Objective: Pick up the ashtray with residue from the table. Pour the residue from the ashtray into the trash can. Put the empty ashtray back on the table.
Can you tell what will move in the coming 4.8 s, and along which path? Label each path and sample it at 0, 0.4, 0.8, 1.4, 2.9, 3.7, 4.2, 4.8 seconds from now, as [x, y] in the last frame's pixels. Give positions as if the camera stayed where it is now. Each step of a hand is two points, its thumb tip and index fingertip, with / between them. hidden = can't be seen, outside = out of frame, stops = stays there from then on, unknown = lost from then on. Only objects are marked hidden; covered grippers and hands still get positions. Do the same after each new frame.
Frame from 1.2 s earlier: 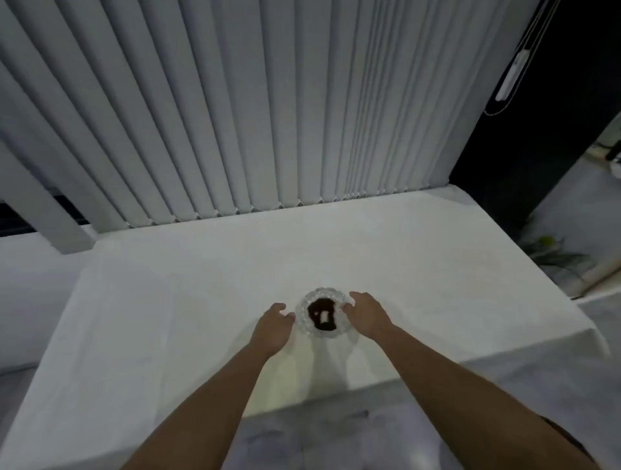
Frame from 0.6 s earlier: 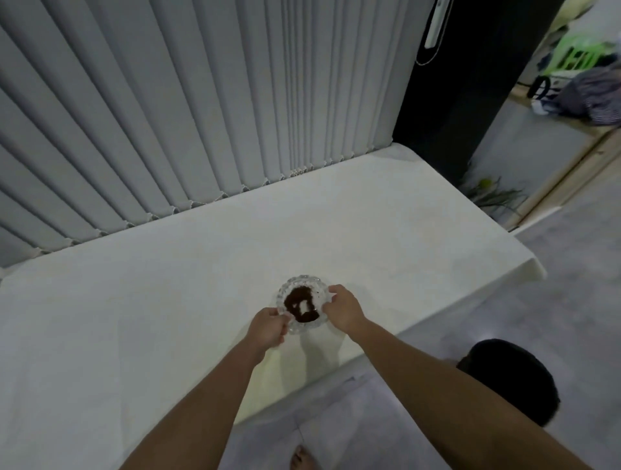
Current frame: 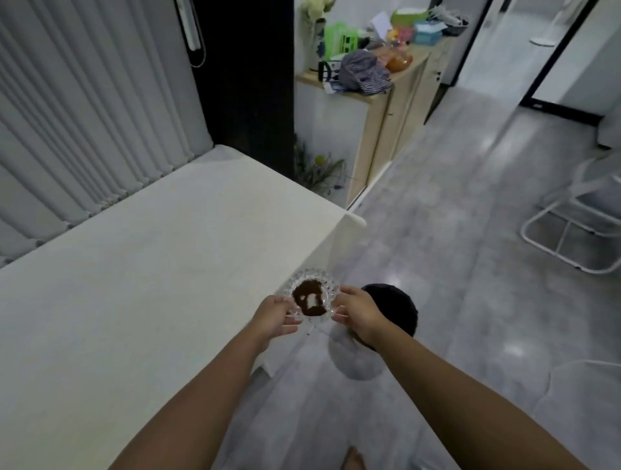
clear glass ashtray: [311, 296] [388, 290] [398, 287] [390, 301] [370, 326] [364, 330] [377, 321] [377, 267]
left hand: [292, 301]/[295, 304] [368, 294]/[372, 292] [384, 285]/[381, 283] [379, 294]/[384, 291] [359, 317]/[360, 313] [346, 316]/[342, 313] [347, 307]/[340, 301] [358, 260]/[358, 255]
right hand: [332, 307]/[327, 295] [405, 296]/[404, 293] [409, 293]/[409, 289] [401, 308]/[400, 307] [379, 332]/[377, 325] [374, 334]/[373, 326] [384, 326]/[383, 326] [390, 264]/[386, 263]

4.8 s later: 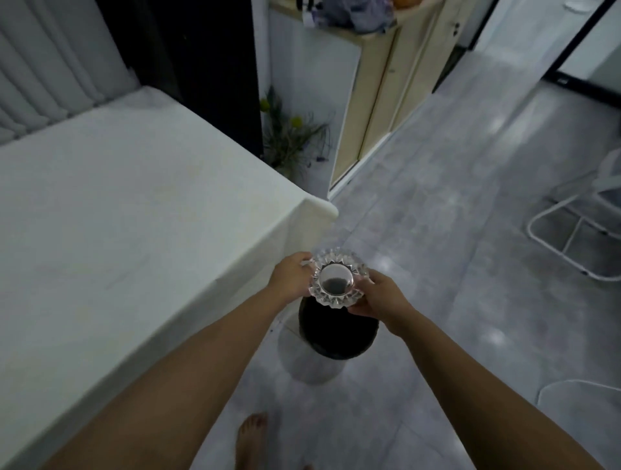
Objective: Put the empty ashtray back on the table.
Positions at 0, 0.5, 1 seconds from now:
clear glass ashtray: [336, 279] [171, 286] outside
left hand: [310, 267]/[313, 259] [124, 299]/[133, 281] outside
right hand: [355, 277]/[348, 276] [200, 272]/[196, 273] outside/[7, 334]

